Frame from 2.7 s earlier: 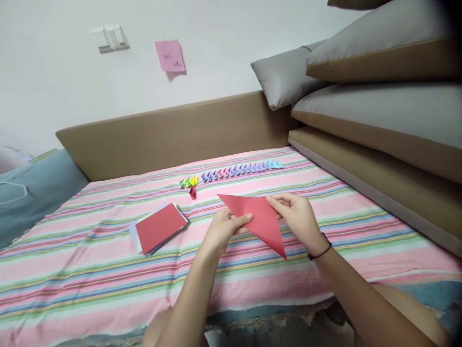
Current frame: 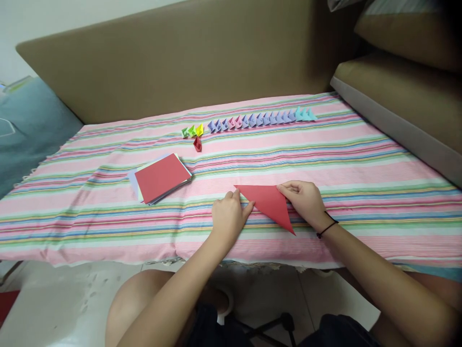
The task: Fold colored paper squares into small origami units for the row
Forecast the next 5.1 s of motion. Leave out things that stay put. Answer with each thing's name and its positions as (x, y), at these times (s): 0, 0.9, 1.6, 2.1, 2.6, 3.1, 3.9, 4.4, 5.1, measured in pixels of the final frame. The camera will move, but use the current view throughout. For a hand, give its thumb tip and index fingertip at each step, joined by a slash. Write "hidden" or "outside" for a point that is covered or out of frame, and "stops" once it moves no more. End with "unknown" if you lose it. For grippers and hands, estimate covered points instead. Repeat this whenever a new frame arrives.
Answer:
left hand: (252, 202)/(237, 190) (251, 202)/(238, 189) (251, 204)/(250, 192) (239, 192)/(238, 190) (256, 199)/(262, 195) (259, 205)/(261, 195) (265, 212)/(262, 195) (271, 217)/(263, 195) (283, 229)/(267, 191)
right hand: (278, 187)/(277, 191) (278, 187)/(277, 191) (278, 187)/(278, 191) (278, 186)/(278, 191) (279, 185)/(279, 190) (279, 185)/(278, 188) (280, 185)/(279, 181) stops

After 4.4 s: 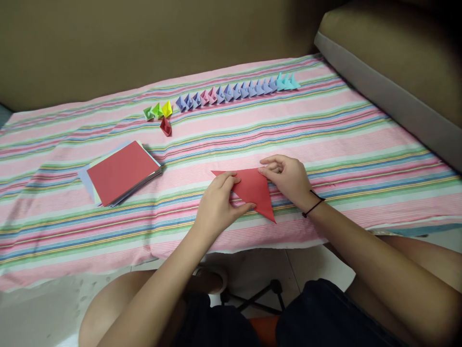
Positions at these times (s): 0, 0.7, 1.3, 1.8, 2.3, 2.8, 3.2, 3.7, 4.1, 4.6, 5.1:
red square paper sheet: (252, 188) (253, 189) (256, 189) (256, 172) (267, 170) hidden hidden hidden hidden (269, 148) (275, 153)
left hand: (252, 205)/(243, 182) (265, 216)/(247, 177) (275, 230)/(250, 179) (267, 216)/(272, 205) (189, 131)/(182, 126) unknown
right hand: (261, 169)/(260, 164) (262, 169)/(260, 164) (261, 169)/(260, 164) (271, 159)/(265, 155) (297, 138)/(297, 151) unknown

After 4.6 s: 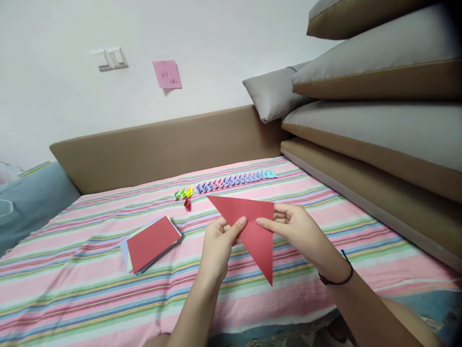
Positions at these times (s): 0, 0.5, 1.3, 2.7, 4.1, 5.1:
red square paper sheet: (253, 226) (258, 227) (258, 208) (266, 278) (265, 259) (253, 238)
left hand: (246, 215)/(249, 215) (200, 201)/(198, 202) (282, 240)/(259, 202) (255, 313)/(265, 274) (255, 264)/(253, 256) (238, 231)/(239, 230)
right hand: (257, 220)/(254, 214) (262, 220)/(260, 219) (257, 218)/(261, 218) (292, 277)/(275, 274) (284, 260)/(279, 255) (273, 247)/(266, 235)

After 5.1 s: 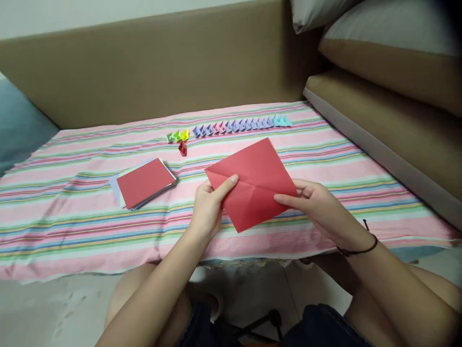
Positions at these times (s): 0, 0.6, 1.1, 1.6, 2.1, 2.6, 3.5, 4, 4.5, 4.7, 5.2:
red square paper sheet: (253, 185) (259, 182) (257, 171) (251, 168) (249, 181) (256, 187) (255, 222) (248, 197) (241, 184) (240, 174) (242, 169)
left hand: (237, 177)/(237, 176) (232, 194)/(229, 179) (220, 182)/(219, 172) (216, 184)/(211, 168) (262, 203)/(257, 161) (268, 195)/(257, 200) (275, 187)/(274, 188) (248, 161)/(245, 160) (230, 152)/(224, 151) (244, 162)/(235, 155) (254, 167)/(244, 163)
right hand: (277, 196)/(269, 183) (287, 186)/(285, 174) (296, 173)/(296, 166) (296, 174)/(299, 164) (273, 179)/(271, 171) (273, 172)/(276, 167) (272, 162)/(278, 162) (262, 184)/(263, 180) (259, 188)/(258, 178) (262, 175)/(266, 175) (265, 171)/(268, 175)

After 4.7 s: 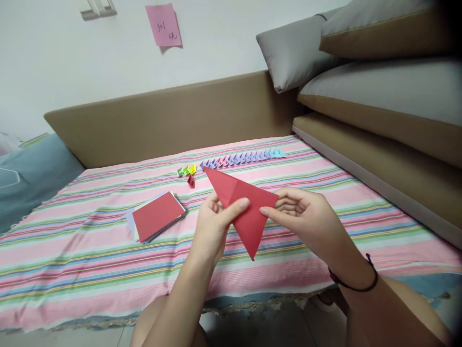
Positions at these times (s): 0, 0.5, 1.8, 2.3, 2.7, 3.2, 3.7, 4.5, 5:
red square paper sheet: (245, 207) (246, 204) (243, 202) (242, 202) (242, 201) (242, 203) (242, 203) (252, 219) (253, 234)
left hand: (247, 198)/(240, 191) (255, 202)/(247, 197) (253, 201)/(245, 196) (253, 199)/(245, 195) (253, 199)/(244, 196) (254, 201)/(243, 197) (255, 200)/(245, 197) (244, 219)/(238, 217) (241, 232)/(232, 222)
right hand: (262, 208)/(266, 207) (264, 205)/(267, 208) (262, 206)/(267, 209) (264, 204)/(267, 211) (263, 203)/(264, 210) (266, 197)/(265, 199) (266, 196)/(262, 198) (266, 207)/(266, 214) (264, 223)/(266, 231)

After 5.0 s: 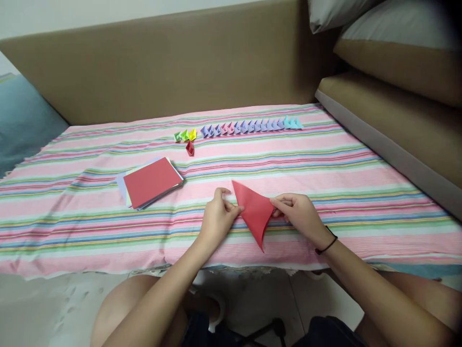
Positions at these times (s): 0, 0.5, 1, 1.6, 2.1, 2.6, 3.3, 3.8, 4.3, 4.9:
red square paper sheet: (256, 209) (256, 210) (257, 212) (257, 213) (256, 213) (255, 213) (255, 214) (258, 194) (267, 177) (263, 165)
left hand: (243, 206)/(234, 195) (242, 211)/(247, 211) (253, 228)/(248, 211) (259, 258)/(249, 211) (249, 224)/(246, 216) (246, 224)/(239, 205) (249, 230)/(237, 194) (250, 194)/(246, 199) (259, 177)/(250, 173) (235, 165)/(235, 171)
right hand: (270, 199)/(270, 207) (270, 200)/(270, 208) (271, 201)/(270, 207) (272, 201)/(272, 207) (272, 201)/(271, 207) (272, 202)/(271, 208) (270, 202)/(270, 208) (283, 183)/(278, 187) (278, 173)/(288, 185) (302, 165)/(299, 169)

